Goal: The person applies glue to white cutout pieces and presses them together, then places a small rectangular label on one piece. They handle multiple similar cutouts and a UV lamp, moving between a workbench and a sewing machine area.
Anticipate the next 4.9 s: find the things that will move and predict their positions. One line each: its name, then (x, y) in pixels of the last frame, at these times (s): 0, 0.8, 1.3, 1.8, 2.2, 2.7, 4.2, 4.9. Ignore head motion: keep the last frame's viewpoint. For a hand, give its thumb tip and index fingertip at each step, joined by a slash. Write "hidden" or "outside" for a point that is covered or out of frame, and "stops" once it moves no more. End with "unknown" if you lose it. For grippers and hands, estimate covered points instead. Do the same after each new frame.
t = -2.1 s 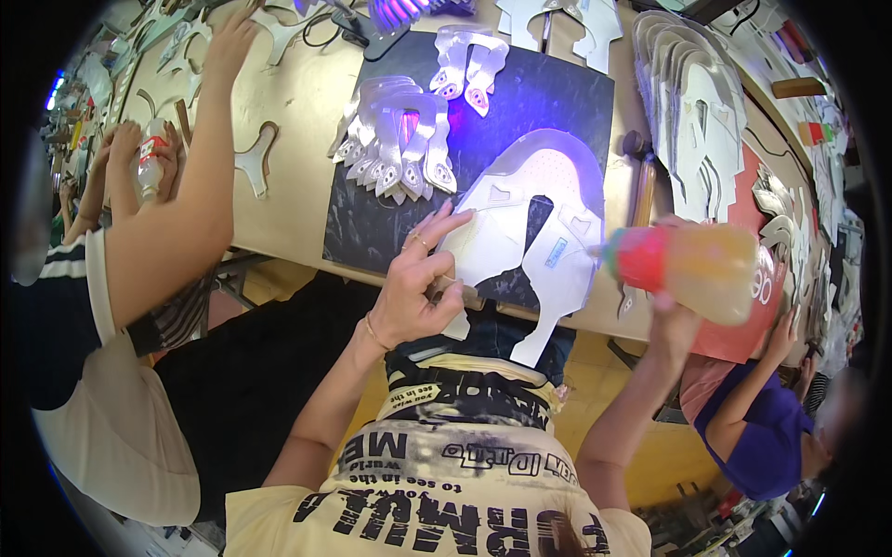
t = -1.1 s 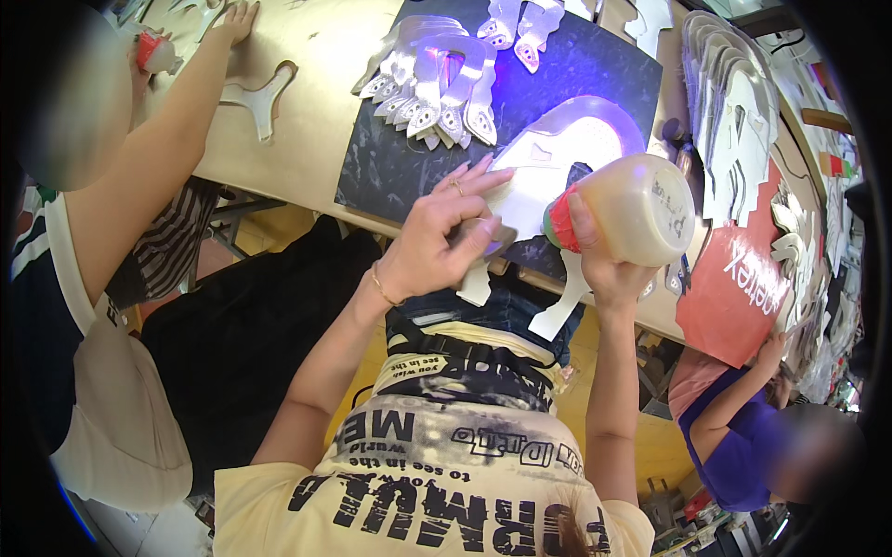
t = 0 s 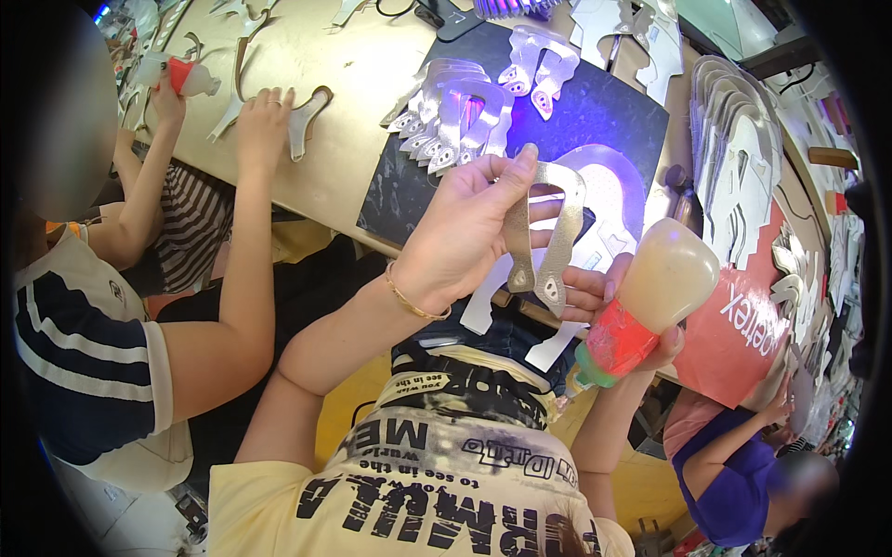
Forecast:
glue squeeze bottle with red band: (645, 299) (638, 281) (640, 286) (636, 292) (642, 285) (650, 208) (673, 186) (649, 218)
silver U-shaped eyelet trim: (544, 226) (551, 228) (546, 234) (536, 235) (528, 230) (479, 280) stops
left hand: (527, 152)/(545, 163) (541, 156)/(538, 178) (528, 162)/(532, 186) (512, 165)/(523, 180) (512, 161)/(521, 183) (491, 254)/(503, 205) stops
right hand: (677, 331)/(604, 281) (662, 300)/(603, 263) (660, 318)/(600, 266) (659, 324)/(596, 275) (660, 319)/(603, 254) (587, 195)/(621, 183) (629, 171)/(656, 162) (597, 212)/(630, 194)

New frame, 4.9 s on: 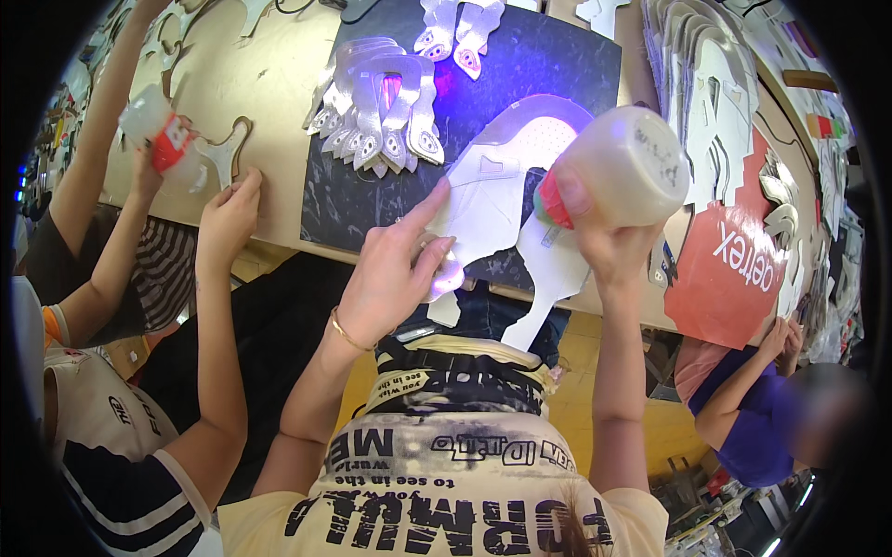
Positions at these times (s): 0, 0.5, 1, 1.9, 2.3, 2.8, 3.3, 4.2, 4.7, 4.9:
glue squeeze bottle with red band: (613, 171) (679, 244) (719, 236) stops
white shoe upper cutout: (521, 201) (521, 201) (521, 201) (521, 201) (521, 201) (521, 201) (527, 201) (505, 211) stops
silver U-shaped eyelet trim: (445, 269) (430, 266) (516, 265) (528, 212) (528, 209) (531, 210) (527, 209) (525, 223) (521, 218) (516, 219)
left hand: (449, 242)/(444, 179) (435, 246)/(438, 195) (518, 250)/(519, 212) (517, 187)/(503, 176) (518, 191)/(497, 176) (517, 192)/(499, 194) (521, 190)/(497, 192) (499, 233)/(513, 204) (493, 230)/(503, 193) (497, 227)/(505, 189)
right hand: (549, 174)/(587, 146) (684, 233)/(700, 200) (619, 263)/(644, 227) (560, 192)/(563, 195) (561, 187)/(560, 192) (560, 192)/(563, 192) (549, 220)/(538, 185) (558, 250)/(541, 198) (551, 247)/(541, 192) (542, 244)/(532, 191)

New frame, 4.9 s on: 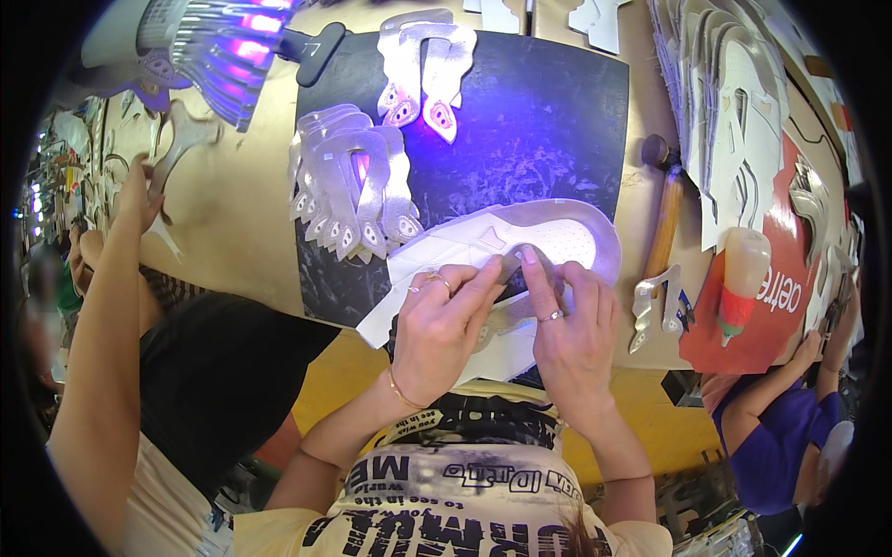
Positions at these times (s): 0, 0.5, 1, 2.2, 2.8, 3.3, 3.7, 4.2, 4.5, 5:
white shoe upper cutout: (499, 278) (499, 280) (498, 280) (494, 288) (492, 290) (493, 288) (494, 288) (494, 288) (493, 282) (566, 248)
silver U-shaped eyelet trim: (514, 285) (513, 283) (514, 283) (515, 287) (515, 286) (512, 288) (516, 285) (516, 285) (519, 275) (582, 233)
left hand: (495, 295)/(498, 259) (494, 304)/(499, 263) (491, 297)/(498, 271) (461, 331)/(471, 307) (465, 338)/(475, 314) (473, 335)/(472, 305) (477, 333)/(482, 302) (473, 331)/(483, 302) (429, 307)/(424, 279) (474, 284)/(492, 247)
right hand: (545, 305)/(530, 254) (550, 300)/(533, 249) (547, 297)/(523, 253) (531, 309)/(502, 273) (526, 315)/(494, 280) (534, 312)/(495, 283) (532, 311)/(494, 283) (524, 307)/(493, 282) (486, 318)/(481, 290) (558, 281)/(549, 250)

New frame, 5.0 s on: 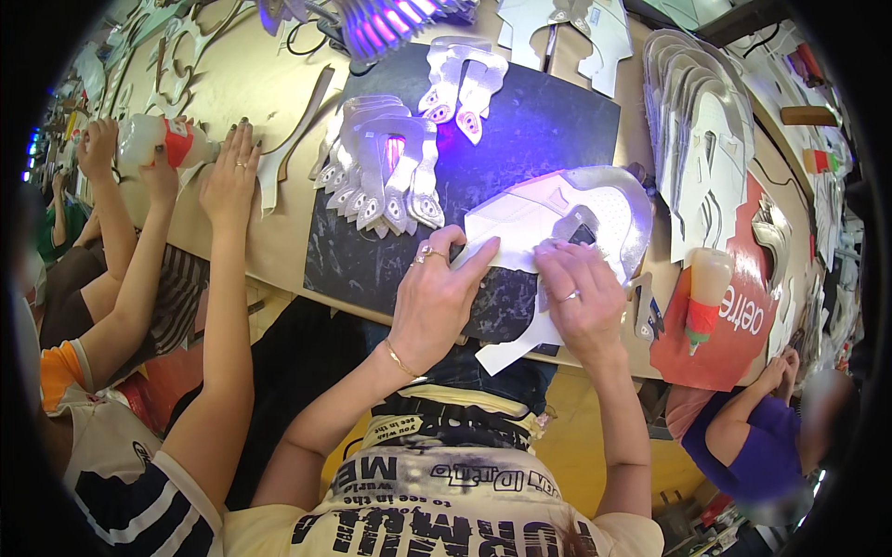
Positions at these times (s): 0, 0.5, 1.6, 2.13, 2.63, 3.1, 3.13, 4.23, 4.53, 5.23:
left hand: (472, 277)/(493, 242) (470, 284)/(493, 246) (511, 261)/(536, 222) (531, 287)/(549, 263) (518, 304)/(540, 274) (506, 309)/(526, 277) (506, 308)/(525, 277) (506, 306)/(527, 271) (503, 300)/(528, 268) (504, 294)/(521, 268)
right hand: (548, 279)/(543, 248) (530, 301)/(523, 270) (557, 281)/(559, 271) (572, 269)/(562, 240) (569, 271)/(563, 236) (566, 295)/(550, 264) (566, 295)/(550, 264) (567, 292)/(551, 256) (559, 293)/(552, 257) (542, 294)/(546, 252)

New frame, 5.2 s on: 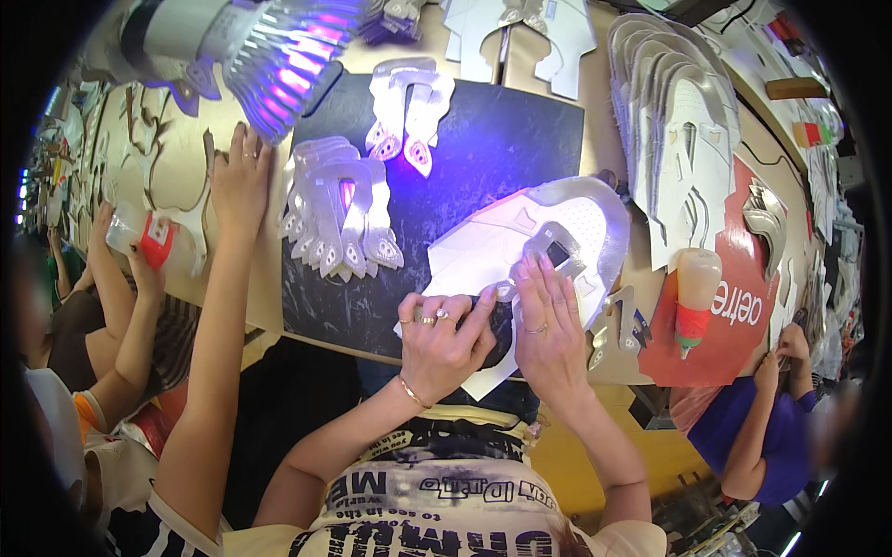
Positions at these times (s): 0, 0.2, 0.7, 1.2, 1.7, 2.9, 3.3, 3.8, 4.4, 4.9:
white shoe upper cutout: (530, 269) (525, 264) (533, 254) (509, 262) (496, 246) (512, 265) (509, 278) (500, 280) stops
silver U-shaped eyelet trim: (542, 260) (544, 256) (532, 255) hidden hidden (505, 261) (480, 291) stops
left hand: (478, 319)/(491, 292) (475, 317)/(489, 290) (494, 244)/(494, 212) (460, 238)/(452, 222) (460, 220)/(452, 209) (463, 286)/(453, 244) (463, 280)/(449, 209) (455, 290)/(428, 219) (456, 295)/(421, 227) (457, 301)/(451, 272)
right hand: (516, 316)/(515, 274) (509, 307)/(512, 269) (531, 275)/(530, 251) (542, 260)/(551, 236) (504, 223)/(508, 208) (522, 258)/(547, 244) (491, 289)/(492, 269) (492, 301)/(490, 276) (476, 276)/(496, 270) (475, 274)/(490, 269)

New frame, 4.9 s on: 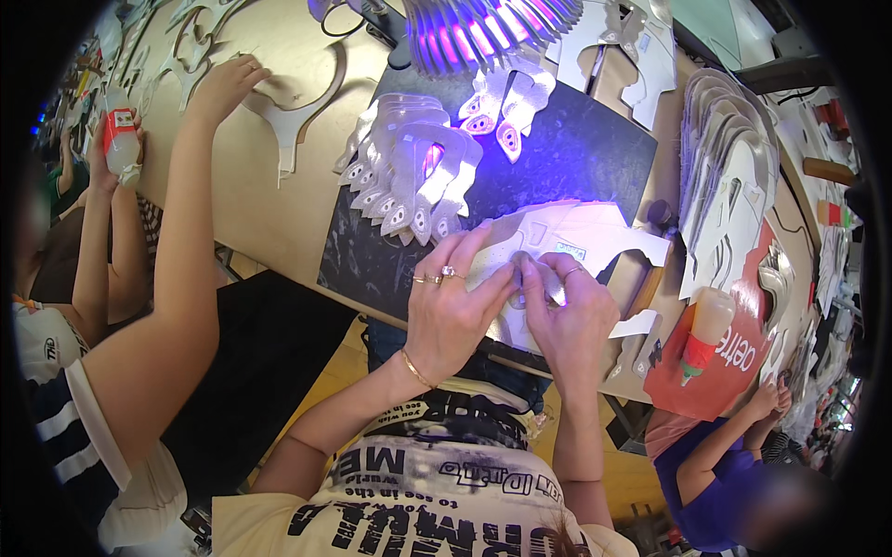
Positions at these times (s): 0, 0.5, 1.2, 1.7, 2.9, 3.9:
right hand: (531, 265)/(543, 263) (532, 271)/(544, 272) (535, 267)/(547, 265) (546, 265)/(557, 270) stops

